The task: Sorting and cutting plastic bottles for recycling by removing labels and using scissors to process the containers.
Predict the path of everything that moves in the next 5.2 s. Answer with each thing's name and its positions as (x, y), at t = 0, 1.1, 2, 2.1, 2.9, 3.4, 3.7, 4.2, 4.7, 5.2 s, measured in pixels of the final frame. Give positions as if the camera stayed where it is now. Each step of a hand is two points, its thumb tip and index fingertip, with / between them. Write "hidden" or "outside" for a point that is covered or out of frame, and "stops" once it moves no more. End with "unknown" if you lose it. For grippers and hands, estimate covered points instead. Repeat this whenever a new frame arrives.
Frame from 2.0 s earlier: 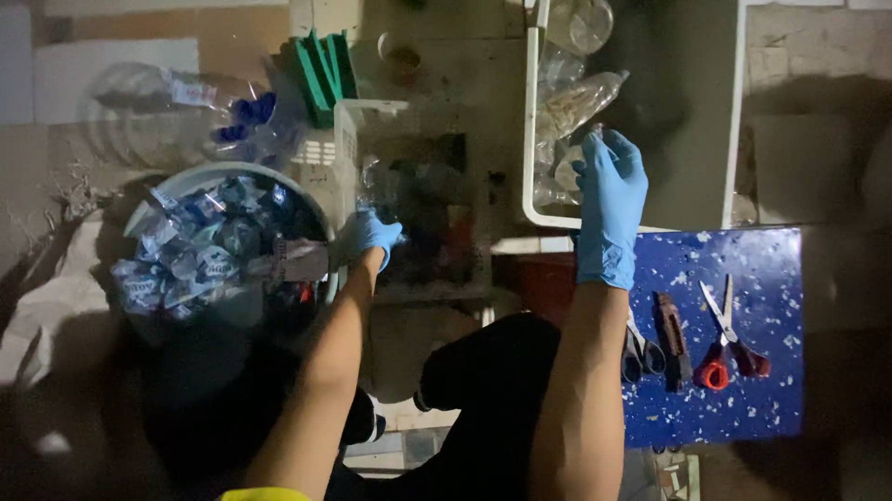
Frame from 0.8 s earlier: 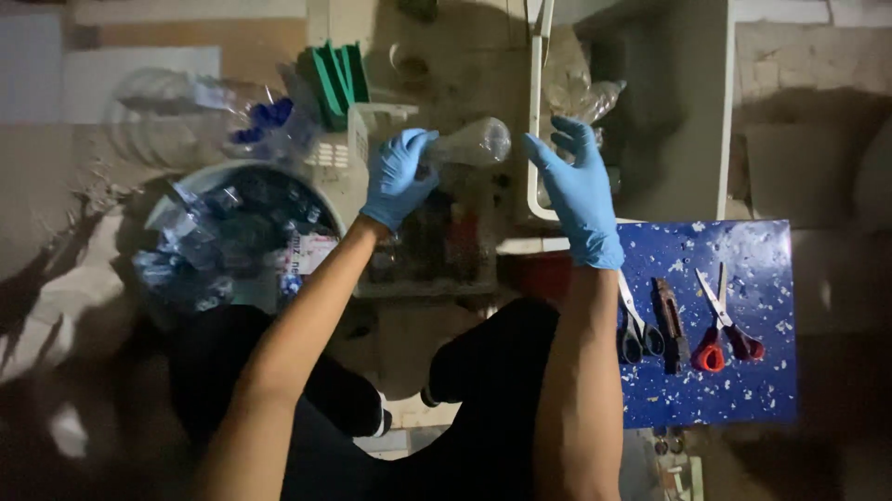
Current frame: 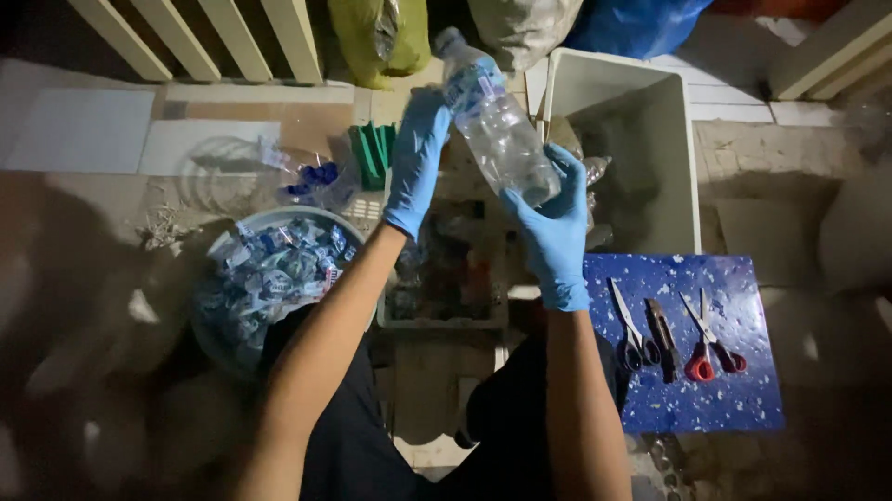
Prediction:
clear uncapped plastic bottle: (498, 122) (465, 155) (435, 146) (428, 150) (426, 165) (441, 179) stops
light blue bottle label: (474, 86) (464, 107) (427, 110) (419, 118) (422, 131) (446, 144) stops
black-handled scissors: (631, 331) (648, 333) (558, 215) (502, 231) (472, 227) (481, 228) stops
left hand: (439, 123)/(429, 89) (438, 109)/(474, 85) (413, 106)/(453, 91) (399, 105)/(444, 106) (408, 123)/(458, 107) (426, 134)/(481, 119) (420, 132)/(482, 125) (424, 135)/(485, 127) (421, 129)/(478, 136) (429, 120)/(483, 149)
right hand: (503, 201)/(546, 151) (658, 349)/(663, 347) (546, 243)/(558, 197) (498, 253)/(501, 202) (481, 270)/(484, 256) (481, 271)/(492, 262) (479, 268)/(490, 259) (474, 262)/(486, 256) stops

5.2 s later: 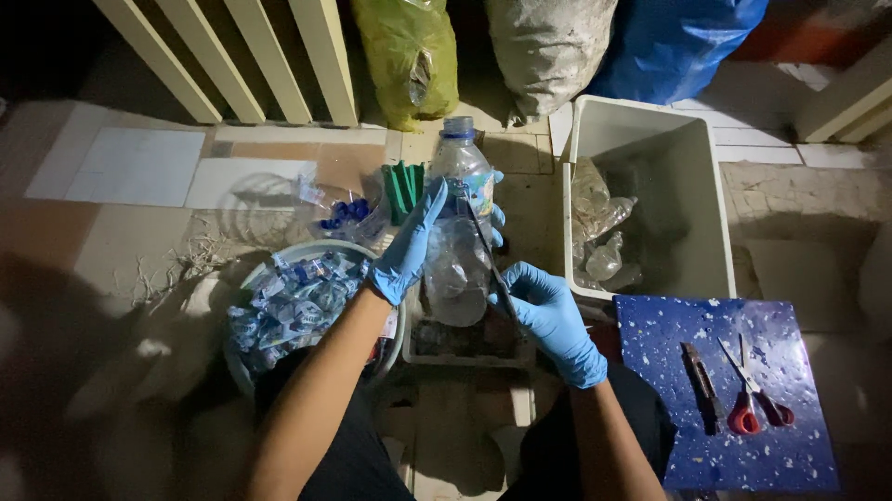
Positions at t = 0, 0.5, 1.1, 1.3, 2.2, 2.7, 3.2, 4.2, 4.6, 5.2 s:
clear uncapped plastic bottle: (459, 225) (458, 222) (460, 226) (461, 228) (467, 232) (470, 235) (449, 231) (449, 227) (448, 199) (428, 204)
light blue bottle label: (464, 193) (464, 194) (467, 197) (468, 199) (477, 204) (482, 209) (467, 196) (464, 191) (454, 173) (364, 191)
black-handled scissors: (492, 264) (492, 261) (490, 260) (489, 258) (492, 255) (490, 257) (553, 243) (639, 351) (665, 383) (665, 383)
left hand: (446, 166)/(497, 194) (454, 174)/(486, 181) (447, 178)/(489, 178) (453, 184)/(489, 181) (474, 192)/(503, 186) (468, 200)/(505, 193) (433, 195)/(435, 194) (430, 188)/(438, 183) (436, 184)/(443, 179) (345, 204)/(342, 208)
right hand: (487, 303)/(499, 300) (485, 299)/(496, 296) (488, 293)/(497, 295) (486, 294)/(497, 297) (489, 290)/(501, 293) (484, 290)/(498, 291) (555, 265)/(561, 266) (657, 330)/(668, 335) (438, 256)/(469, 223) (418, 271)/(423, 243)

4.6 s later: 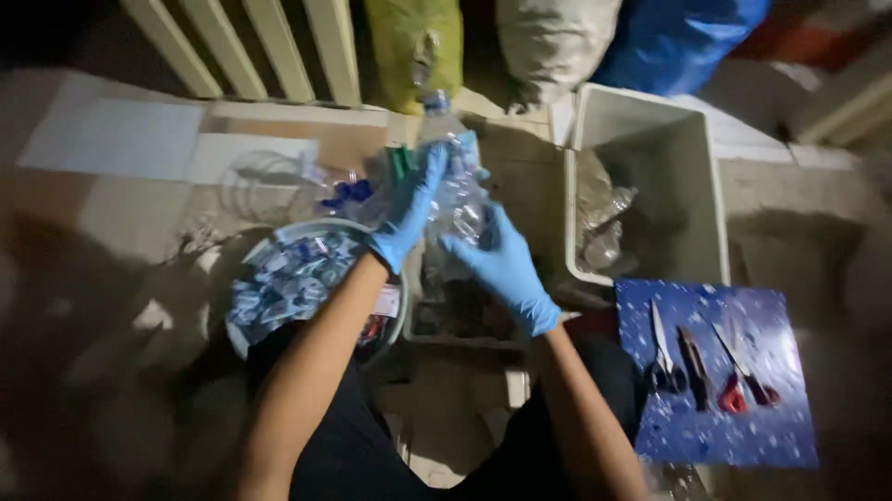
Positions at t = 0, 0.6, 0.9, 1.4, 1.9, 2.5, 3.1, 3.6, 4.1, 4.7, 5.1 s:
clear uncapped plastic bottle: (452, 181) (440, 187) (425, 185) (430, 178) (586, 177) (612, 214) stops
light blue bottle label: (457, 156) (367, 172) (295, 249) (258, 277) hidden hidden hidden hidden hidden hidden hidden
left hand: (439, 166)/(446, 162) (348, 185)/(346, 189) (286, 239)/(280, 247) (267, 275)/(261, 275) (354, 292)/(348, 292) (420, 310)/(398, 311) (542, 359)/(525, 359) (517, 300)/(504, 300) (404, 269)/(393, 270) (472, 306)/(454, 306) (439, 274)/(428, 278)
right hand: (441, 237)/(471, 205) (420, 252)/(425, 224) (393, 242)/(404, 224) (391, 228)/(411, 217) (562, 204)/(582, 225) (597, 214)/(593, 213) (581, 215)/(579, 210) (567, 209)/(569, 204) (569, 215)/(570, 206) (601, 212)/(593, 205) (595, 219)/(590, 211)

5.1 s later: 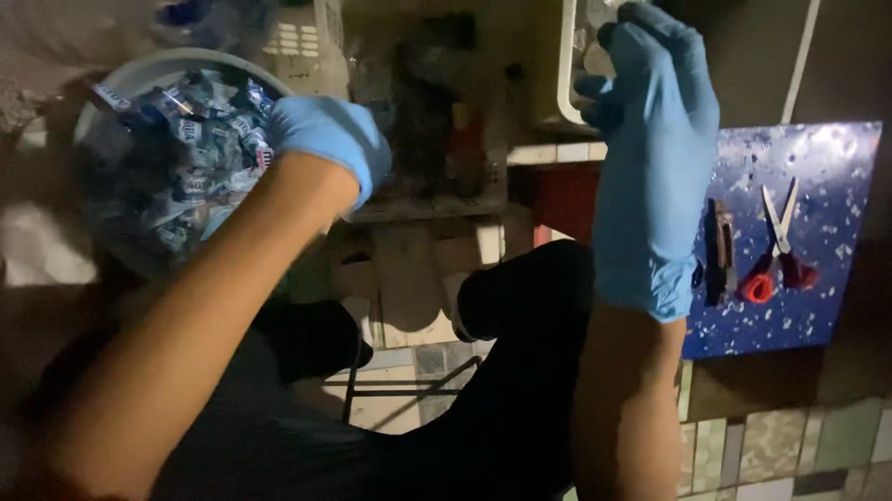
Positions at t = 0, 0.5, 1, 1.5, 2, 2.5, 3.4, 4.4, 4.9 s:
black-handled scissors: (677, 253) (677, 253) (677, 253) (677, 253) (677, 253) (677, 253) (680, 223) (491, 196) (421, 195)
clear plastic bottle with blue cap: hidden outside (422, 16) (445, 71) hidden hidden (394, 141) outside hidden
blue and white bottle label: hidden hidden hidden hidden outside outside outside outside (203, 60)
left hand: (355, 144)/(342, 149) (444, 95)/(445, 119) (440, 80)/(438, 87) (447, 79)/(442, 83) (448, 45)/(466, 4) outside outside (219, 6)/outside (116, 81)/(263, 33)
right hand: (640, 49)/(630, 17) (564, 104)/(573, 47) (587, 122)/(613, 66) (558, 66)/(580, 45) (435, 113)/(500, 29) (444, 195)/(495, 53) (672, 264)/(686, 267) (479, 272)/(467, 162) (436, 270)/(440, 248)

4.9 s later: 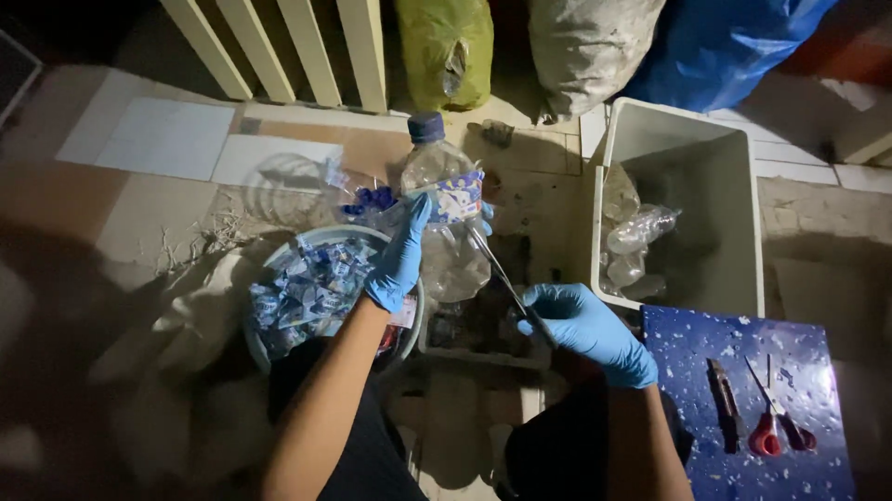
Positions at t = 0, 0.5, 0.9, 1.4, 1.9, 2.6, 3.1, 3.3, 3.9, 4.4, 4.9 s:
clear plastic bottle with blue cap: (445, 212) (455, 217) (459, 224) (455, 224) (461, 229) (461, 227) (462, 229) (461, 229) (467, 233) stops
blue and white bottle label: (452, 199) (465, 204) (469, 210) (467, 210) (471, 214) (472, 216) (473, 217) (473, 217) (480, 222) stops
left hand: (427, 198)/(471, 196) (435, 199)/(479, 198) (438, 202)/(479, 203) (433, 200)/(485, 199) (438, 206)/(486, 208) (432, 214)/(450, 196) (436, 220)/(447, 201) (433, 220)/(451, 202) (450, 215)/(489, 215) (448, 230)/(464, 205) (457, 222)/(490, 221)
right hand: (517, 332)/(521, 318) (512, 325)/(520, 325) (509, 324)/(524, 326) (506, 325)/(526, 328) (506, 325)/(523, 328) (498, 322)/(519, 328) (499, 322)/(518, 329) (499, 323)/(518, 327) (501, 318)/(519, 324) stops

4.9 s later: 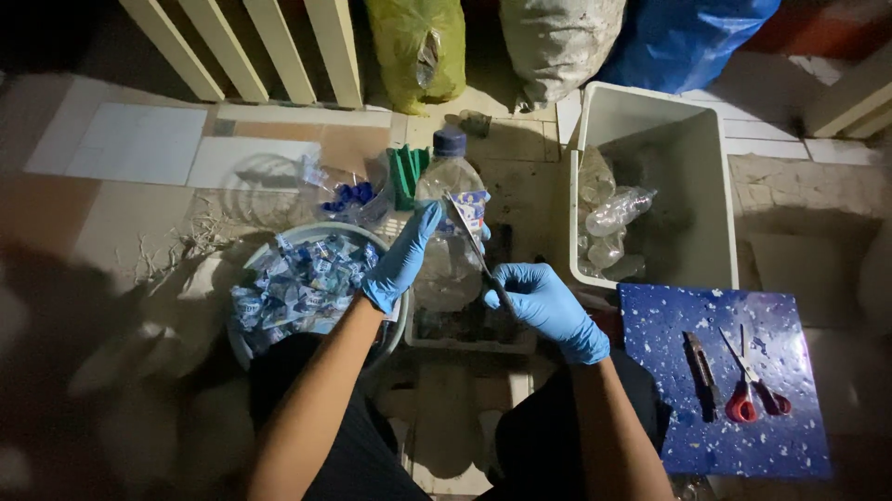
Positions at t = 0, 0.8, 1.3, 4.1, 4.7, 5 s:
black-handled scissors: (482, 262) (483, 258) (551, 251) (658, 370) stops
clear plastic bottle with blue cap: (450, 223) (453, 227) (426, 224) (466, 245) (460, 232) (452, 228)
blue and white bottle label: (463, 212) (474, 214) (451, 210) (451, 222) (433, 209) (391, 218)
left hand: (435, 209)/(468, 207) (432, 218)/(452, 201) (402, 216)/(415, 215) (460, 235)/(475, 224) (455, 219)/(443, 208) (401, 219)/(393, 235)
right hand: (483, 297)/(500, 306) (483, 295)/(501, 303) (546, 284)/(546, 280) (501, 227)/(501, 226) (442, 247)/(461, 220) (434, 246)/(453, 225)

